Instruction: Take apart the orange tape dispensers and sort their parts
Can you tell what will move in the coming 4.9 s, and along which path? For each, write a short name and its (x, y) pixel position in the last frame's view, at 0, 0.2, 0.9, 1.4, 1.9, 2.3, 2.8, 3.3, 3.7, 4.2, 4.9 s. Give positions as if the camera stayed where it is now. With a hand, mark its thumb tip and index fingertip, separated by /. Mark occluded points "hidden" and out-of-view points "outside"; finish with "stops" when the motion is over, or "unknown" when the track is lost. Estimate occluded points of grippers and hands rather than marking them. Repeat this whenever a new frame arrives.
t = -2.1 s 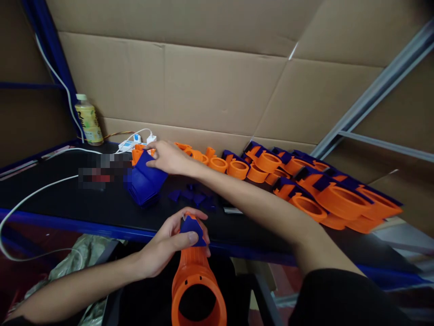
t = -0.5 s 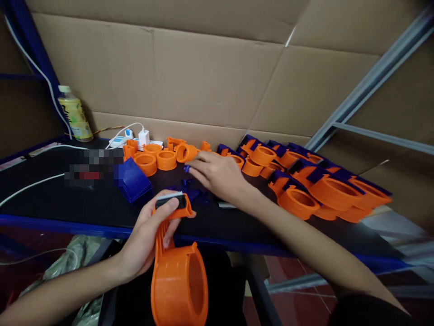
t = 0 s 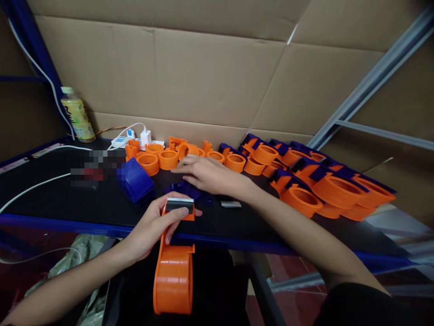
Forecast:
orange tape dispenser body: (174, 267) (175, 267) (181, 271) (183, 273) (181, 272) (183, 270) (197, 229) (221, 138) (207, 142) stops
orange tape dispenser body: (235, 162) (235, 162) (235, 162) (235, 162) (235, 162) (235, 162) (235, 162) (235, 162) (235, 162) (234, 162) (202, 219)
serrated metal blade: (180, 200) (178, 199) (228, 203) hidden hidden hidden hidden hidden hidden hidden hidden
black roller: (180, 207) (180, 206) (189, 213) (189, 214) (222, 168) stops
left hand: (190, 206)/(192, 201) (194, 209)/(194, 206) (198, 214)/(197, 208) (200, 218)/(200, 212) (199, 210)/(200, 209) (192, 204)/(195, 204) (161, 186)/(173, 177) (186, 199)/(193, 195) (188, 204)/(197, 203) (191, 204)/(200, 206) (173, 194)/(185, 180)
right hand: (184, 176)/(172, 175) (188, 195)/(181, 194) (238, 206)/(231, 206) (200, 227)/(190, 210) (226, 168)/(222, 164) (228, 161)/(223, 160) (214, 249)/(195, 197) (219, 146)/(219, 128) (205, 148)/(201, 133) (233, 164)/(238, 162) (225, 245)/(229, 246)

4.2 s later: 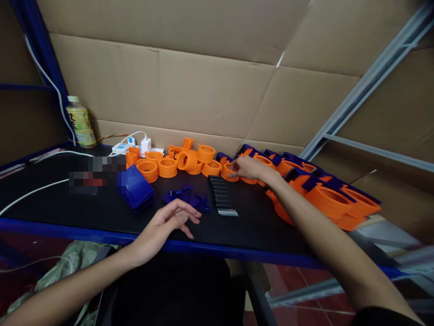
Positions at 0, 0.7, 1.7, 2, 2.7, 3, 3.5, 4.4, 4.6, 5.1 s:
orange tape dispenser body: (230, 171) (199, 225) (204, 283) (196, 283) (196, 261) (193, 276) (183, 278) (184, 275) (186, 277) (185, 279)
large blue cover plate: hidden (203, 196) (181, 173) (138, 177) (139, 182) stops
small blue end cap: hidden (175, 188) (181, 224) (185, 229) (180, 205) (186, 210) hidden hidden hidden hidden
serrated metal blade: hidden hidden hidden hidden hidden (172, 202) (167, 199) (181, 209) (182, 211) (199, 219)
black roller: hidden hidden hidden hidden hidden hidden (175, 205) (182, 215) (183, 217) (184, 221)
left hand: (188, 211)/(197, 213) (172, 201)/(183, 187) (182, 225)/(191, 210) (182, 227)/(192, 217) (167, 198)/(183, 202) (175, 206)/(179, 214) (175, 202)/(176, 212) (191, 211)/(193, 215) (194, 216)/(194, 218) (195, 221)/(197, 219)
right hand: (230, 173)/(235, 171) (220, 251)/(225, 253) (174, 155)/(177, 158) (134, 164)/(137, 159) (179, 215)/(170, 193) (192, 223)/(184, 200) unknown

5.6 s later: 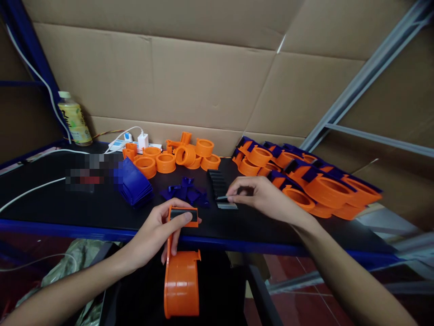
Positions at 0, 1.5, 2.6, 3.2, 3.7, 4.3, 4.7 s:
orange tape dispenser body: (182, 274) (187, 273) (187, 274) (195, 268) (251, 162) (228, 161) (227, 162)
black roller: (184, 215) (211, 220) (239, 197) stops
left hand: (191, 212)/(194, 212) (202, 223)/(199, 216) (199, 218)/(198, 218) (193, 212)/(195, 210) (177, 199)/(180, 182) (191, 213)/(197, 203) (192, 214)/(199, 209)
right hand: (226, 198)/(229, 198) (226, 227)/(217, 215) (245, 200)/(240, 194) (248, 200)/(241, 190) (237, 180)/(239, 153) (224, 164)/(224, 152) (243, 156)/(255, 139)

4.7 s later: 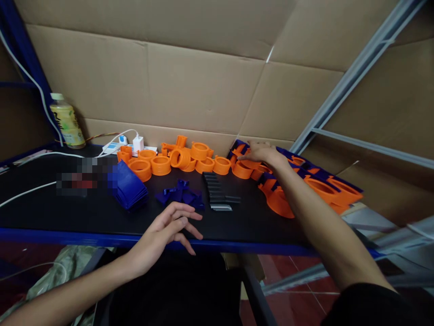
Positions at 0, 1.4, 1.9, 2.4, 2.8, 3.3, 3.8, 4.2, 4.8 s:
orange tape dispenser body: (250, 159) (199, 260) (205, 259) (202, 255) (205, 270) (202, 262) (205, 283) (188, 266) (197, 278)
large blue cover plate: hidden (194, 218) (198, 219) (199, 224) (200, 228) (210, 195) (159, 180) stops
small blue end cap: hidden (175, 209) (179, 207) (179, 205) (183, 213) (164, 216) (183, 234) (171, 209) (183, 212)
left hand: (186, 216)/(193, 211) (181, 213)/(183, 206) (182, 210)/(190, 207) (182, 208)/(188, 208) (186, 218)/(189, 217) (170, 219)/(179, 205) (186, 237)/(194, 219) (163, 203)/(184, 200) (177, 208)/(181, 218)
right hand: (236, 158)/(247, 142) (202, 221)/(190, 209) (212, 217)/(195, 208) (206, 211)/(203, 214) (207, 223)/(206, 225) (203, 177)/(201, 175) (161, 167)/(154, 170) (169, 162)/(162, 164) (191, 219)/(183, 206)

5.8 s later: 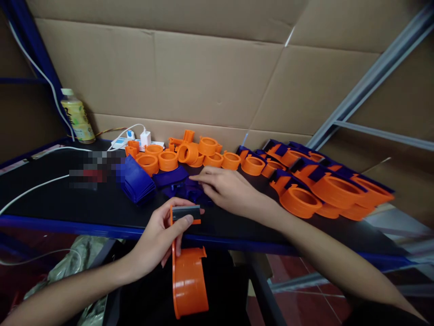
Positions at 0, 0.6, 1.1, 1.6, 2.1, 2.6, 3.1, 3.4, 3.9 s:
serrated metal blade: (186, 207) (231, 193) (234, 201) hidden hidden hidden hidden hidden hidden
black roller: (186, 214) (190, 215) (191, 215) (192, 216) (203, 180) (203, 169) (244, 189) (240, 189) (240, 189)
left hand: (193, 213)/(194, 207) (196, 216)/(197, 209) (198, 218)/(199, 210) (198, 216)/(198, 210) (193, 211)/(196, 208) (190, 211)/(196, 211) (190, 212)/(195, 213) (190, 212)/(195, 211) (188, 206)/(194, 207)
right hand: (203, 184)/(190, 178) (242, 193)/(239, 195) (247, 203)/(242, 204) (209, 223)/(198, 211) (208, 188)/(203, 179) (207, 174)/(205, 167) (249, 189)/(244, 186) (247, 188)/(239, 187) (249, 176)/(237, 174)

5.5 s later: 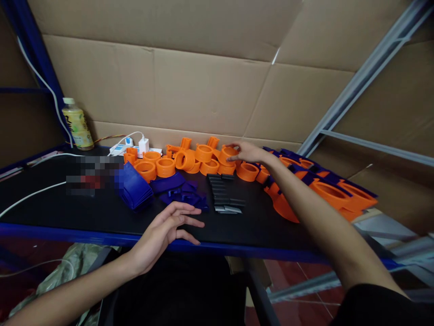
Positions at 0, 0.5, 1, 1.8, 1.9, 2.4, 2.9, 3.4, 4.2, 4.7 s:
orange tape dispenser body: (248, 171) (248, 171) (249, 167) (196, 252) (196, 267) (197, 279) (199, 279) (191, 253) (178, 270) (188, 272)
large blue cover plate: hidden hidden hidden (199, 221) (207, 232) (196, 235) (199, 235) (207, 195) (166, 181) (166, 181)
small blue end cap: hidden hidden hidden (172, 214) (178, 218) (185, 219) (185, 219) (162, 202) (178, 204) (184, 205)
left hand: (185, 214)/(195, 210) (184, 215)/(197, 214) (185, 214)/(197, 213) (166, 217)/(178, 196) (171, 222)/(184, 202) (182, 223)/(187, 213) (182, 225)/(190, 214) (162, 204)/(176, 193) (166, 197)/(186, 209) (176, 201)/(179, 210)
right hand: (227, 159)/(225, 147) (240, 165)/(240, 156) (240, 161)/(244, 153) (189, 287)/(190, 212) (199, 242)/(193, 215) (204, 232)/(195, 215) (213, 234)/(196, 214) (205, 180)/(194, 172) (181, 170)/(168, 169) (190, 211)/(184, 195)

